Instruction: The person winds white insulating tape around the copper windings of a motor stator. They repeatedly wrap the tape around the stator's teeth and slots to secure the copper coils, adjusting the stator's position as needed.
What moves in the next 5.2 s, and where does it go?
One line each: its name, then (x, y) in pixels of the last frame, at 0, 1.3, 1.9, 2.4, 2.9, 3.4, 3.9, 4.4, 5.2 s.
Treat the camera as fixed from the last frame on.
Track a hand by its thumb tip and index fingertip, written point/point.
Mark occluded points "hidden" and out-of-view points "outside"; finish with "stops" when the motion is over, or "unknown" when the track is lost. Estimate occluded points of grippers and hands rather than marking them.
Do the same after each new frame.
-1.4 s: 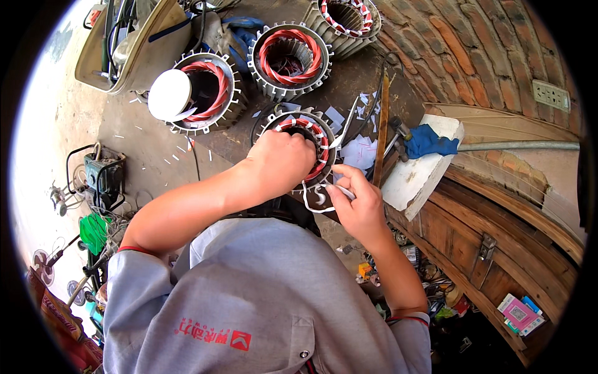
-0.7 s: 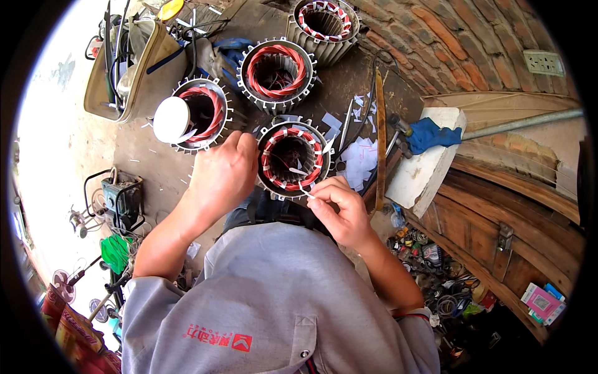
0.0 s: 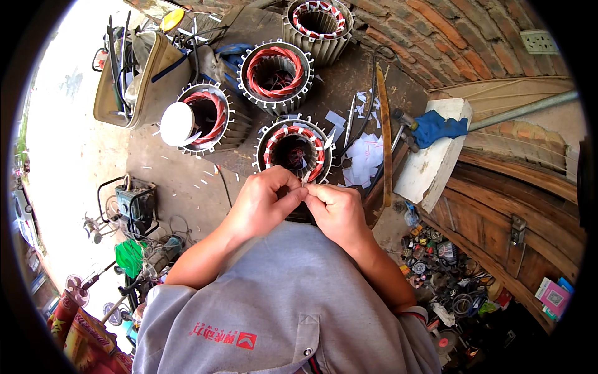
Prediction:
white insulating tape strip: (306, 180) (317, 208) (313, 191) (320, 186) (316, 188) (318, 191) (346, 158) (333, 183) (344, 162)
left hand: (302, 193)/(293, 194) (299, 174)/(304, 168) (293, 176)/(302, 166) (299, 169)/(299, 164) (298, 173)/(302, 164) (300, 173)/(300, 169) (305, 186)/(305, 176) (316, 197)/(307, 186) (321, 198)/(312, 179)
right hand: (307, 195)/(304, 187) (337, 190)/(330, 198) (310, 205)/(315, 201) (321, 190)/(329, 196) (319, 187)/(320, 196) (320, 183)/(321, 196) (349, 150)/(354, 163) (322, 163)/(337, 171) (346, 142)/(348, 154)

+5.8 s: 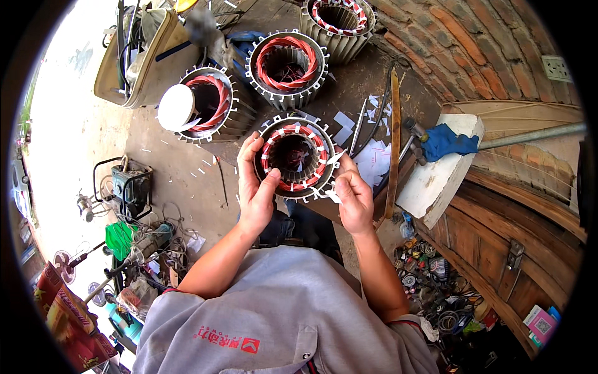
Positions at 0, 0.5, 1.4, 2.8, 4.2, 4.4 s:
white insulating tape strip: (331, 192) (321, 206) (303, 257) (330, 215) (299, 200) (304, 191)
left hand: (275, 174)/(259, 137) (285, 200)/(295, 168) (300, 257)/(306, 251) (302, 243)/(315, 213) (285, 153)/(287, 146) (282, 144)/(281, 138)
right hand: (340, 181)/(331, 186) (356, 212)/(339, 223) (337, 250)/(321, 240) (341, 191)/(344, 201) (296, 215)/(305, 218) (303, 200)/(312, 200)

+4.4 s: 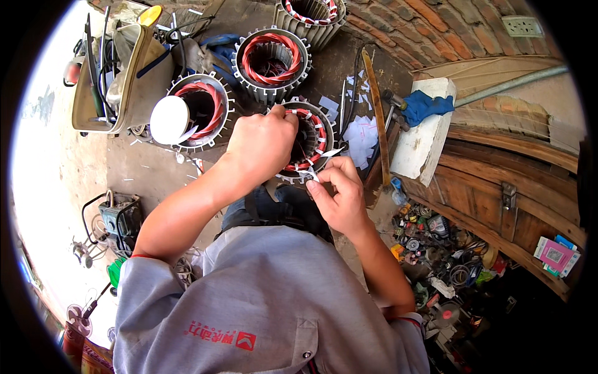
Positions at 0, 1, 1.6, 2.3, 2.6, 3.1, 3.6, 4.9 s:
white insulating tape strip: (310, 175) (312, 166) (307, 173) (305, 164) (312, 165) (314, 170) (315, 172) (305, 166)
left hand: (280, 135)/(279, 130) (299, 174)/(301, 168) (299, 176)/(305, 169) (295, 160)/(304, 155) (292, 164)/(301, 155) (302, 170)/(306, 164) (306, 179)/(306, 173) (288, 165)/(293, 157)
right hand: (311, 183)/(319, 182) (317, 165)/(316, 168) (314, 172)/(312, 179) (342, 167)/(332, 172) (362, 191)/(351, 194) (352, 184)/(347, 188) (320, 182)/(323, 165) (310, 173)/(316, 171)

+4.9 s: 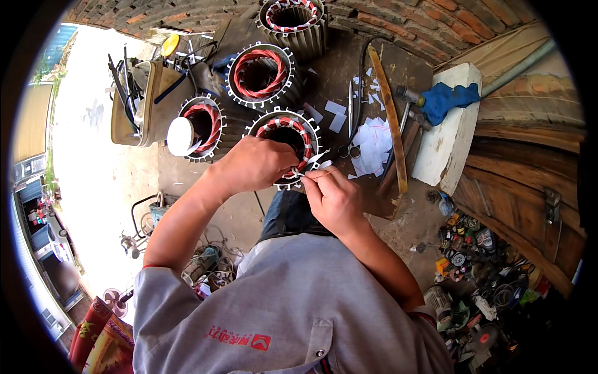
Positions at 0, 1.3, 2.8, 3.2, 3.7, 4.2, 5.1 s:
white insulating tape strip: (301, 172) (298, 175) (307, 171) (298, 159) (304, 153) (325, 187) (306, 150)
left hand: (285, 172)/(291, 164) (288, 166)/(290, 161) (306, 192)/(297, 171) (307, 190)/(300, 176) (310, 188)/(301, 171) (318, 186)/(319, 182) (291, 162)/(293, 163)
right hand: (304, 179)/(311, 177) (304, 180)/(308, 178) (323, 164)/(323, 170) (304, 156)/(309, 160) (317, 151)/(317, 158) (352, 159)/(342, 159) (327, 154)/(326, 147)

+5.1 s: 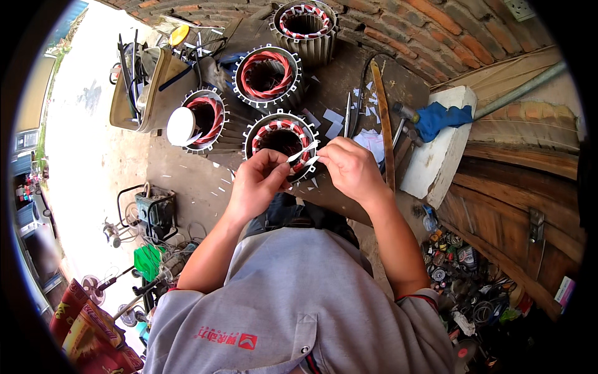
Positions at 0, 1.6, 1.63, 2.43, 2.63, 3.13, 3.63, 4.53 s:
white insulating tape strip: (302, 154) (293, 167) (293, 167) (298, 177) (295, 173) (294, 172) (304, 168) (314, 155)
left hand: (286, 164)/(288, 165) (286, 171)/(288, 168) (286, 171)/(288, 168) (286, 188)/(287, 180) (288, 192)/(293, 181) (285, 195)/(291, 182) (295, 194)/(293, 187) (303, 175)/(313, 154)
right hand: (321, 160)/(321, 153) (296, 168)/(301, 168) (297, 168)/(303, 169) (314, 170)/(312, 171) (310, 174)/(312, 171) (315, 171)/(318, 171) (330, 165)/(330, 165) (317, 147)/(328, 147)

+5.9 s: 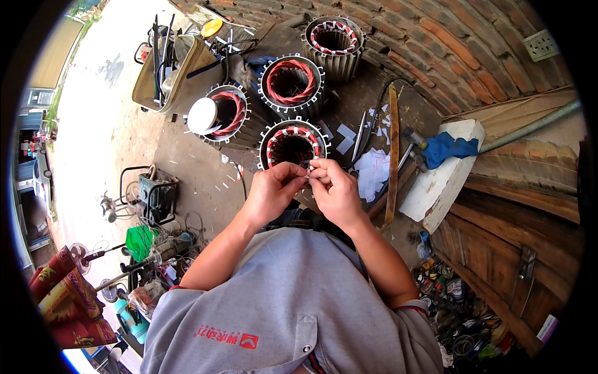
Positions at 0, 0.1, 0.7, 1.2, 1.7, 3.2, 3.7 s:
white insulating tape strip: (308, 172) (308, 173) (304, 178) (306, 174) (304, 176) (301, 197) (289, 206)
left hand: (300, 181)/(301, 178) (300, 181)/(303, 175) (300, 178)/(300, 174) (290, 189)/(294, 180) (291, 196)/(296, 186) (299, 188)/(303, 182) (299, 193)/(301, 188)
right hand: (312, 178)/(313, 163) (313, 178)/(314, 165) (306, 186)/(311, 179) (320, 179)/(321, 175) (314, 179)/(320, 181) (322, 183)/(318, 171) (358, 152)/(358, 149)

